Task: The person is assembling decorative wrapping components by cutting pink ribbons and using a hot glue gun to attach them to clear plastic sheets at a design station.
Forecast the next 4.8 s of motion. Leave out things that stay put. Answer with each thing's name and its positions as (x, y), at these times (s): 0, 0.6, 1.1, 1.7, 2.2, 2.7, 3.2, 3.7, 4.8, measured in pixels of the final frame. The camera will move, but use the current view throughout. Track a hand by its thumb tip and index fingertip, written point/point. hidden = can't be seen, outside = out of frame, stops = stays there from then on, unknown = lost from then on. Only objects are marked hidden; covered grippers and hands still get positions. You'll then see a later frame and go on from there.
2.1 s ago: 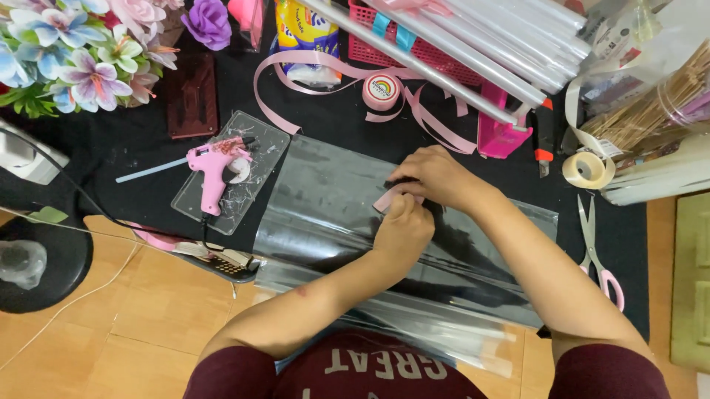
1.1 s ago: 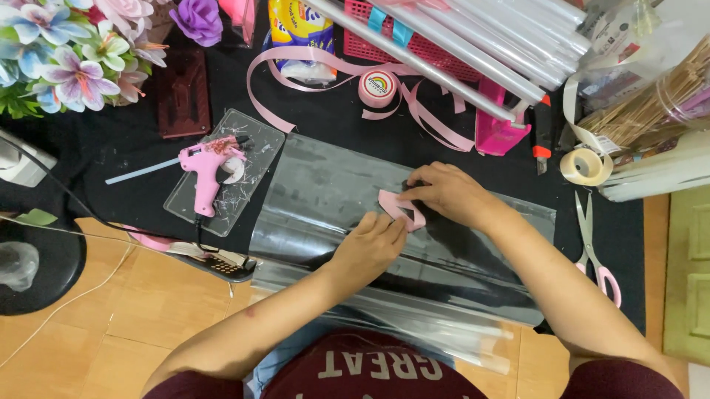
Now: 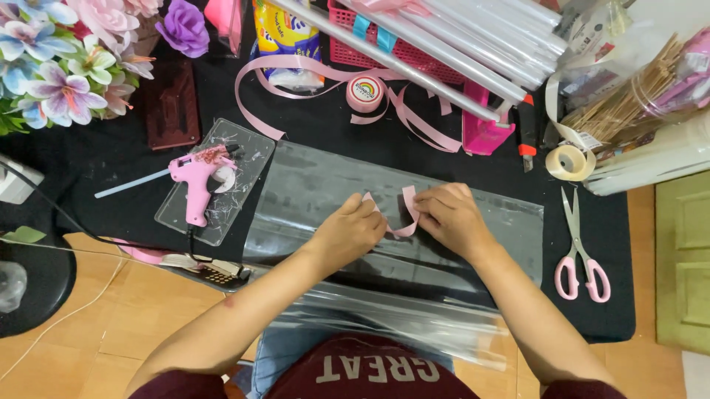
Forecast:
short pink ribbon strip: (402, 231) (429, 211) (456, 137) (421, 144) (416, 147) stops
left hand: (375, 219)/(377, 223) (400, 212)/(406, 209) (426, 154)/(432, 137) (401, 153)/(404, 145) (394, 153)/(402, 150) (391, 156)/(396, 152) (389, 159)/(393, 152) (388, 165)/(391, 152) (388, 187)/(389, 173)
right hand: (416, 209)/(418, 207) (443, 193)/(435, 192) (469, 165)/(465, 161) (438, 176)/(436, 166) (435, 173)/(434, 164) (436, 173)/(435, 161) (436, 175)/(435, 162) (441, 173)/(441, 160) (430, 200)/(437, 179)

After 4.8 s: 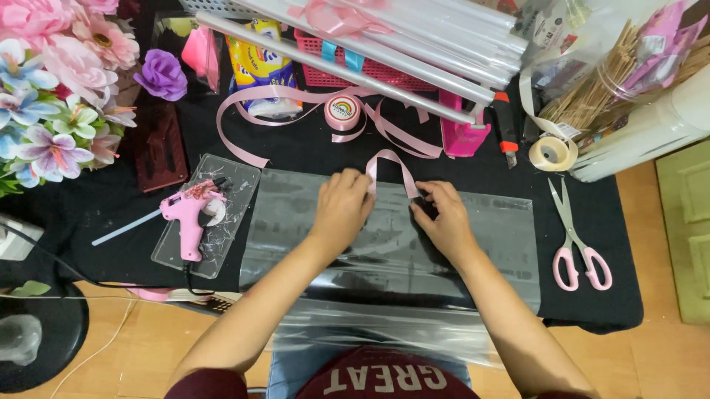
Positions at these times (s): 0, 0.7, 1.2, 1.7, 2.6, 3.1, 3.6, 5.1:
left hand: (370, 199)/(370, 185) (380, 213)/(369, 193) (377, 213)/(369, 186) (375, 213)/(367, 177) (377, 211)/(369, 183) (375, 213)/(369, 171) (375, 212)/(368, 173) (375, 212)/(369, 178)
right hand: (415, 206)/(418, 185) (409, 214)/(408, 193) (420, 218)/(407, 193) (420, 219)/(408, 188) (421, 222)/(415, 186) (421, 221)/(416, 186) (421, 221)/(410, 192) (398, 217)/(410, 186)

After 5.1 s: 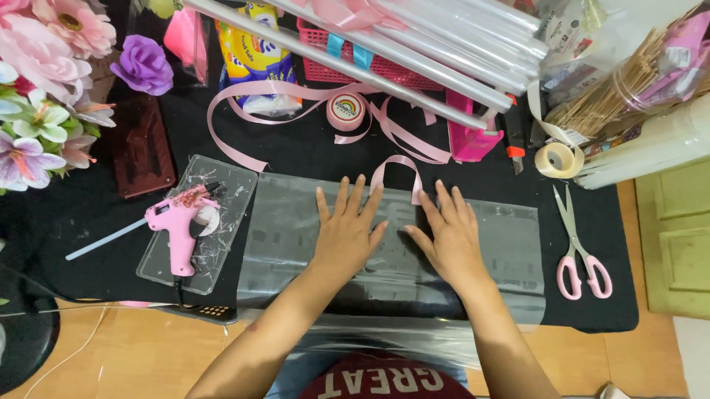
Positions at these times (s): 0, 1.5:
clear plastic sheet: (393, 257) (386, 271)
left hand: (385, 223)/(380, 187) (310, 280)/(287, 251)
right hand: (409, 228)/(421, 195) (477, 281)/(511, 244)

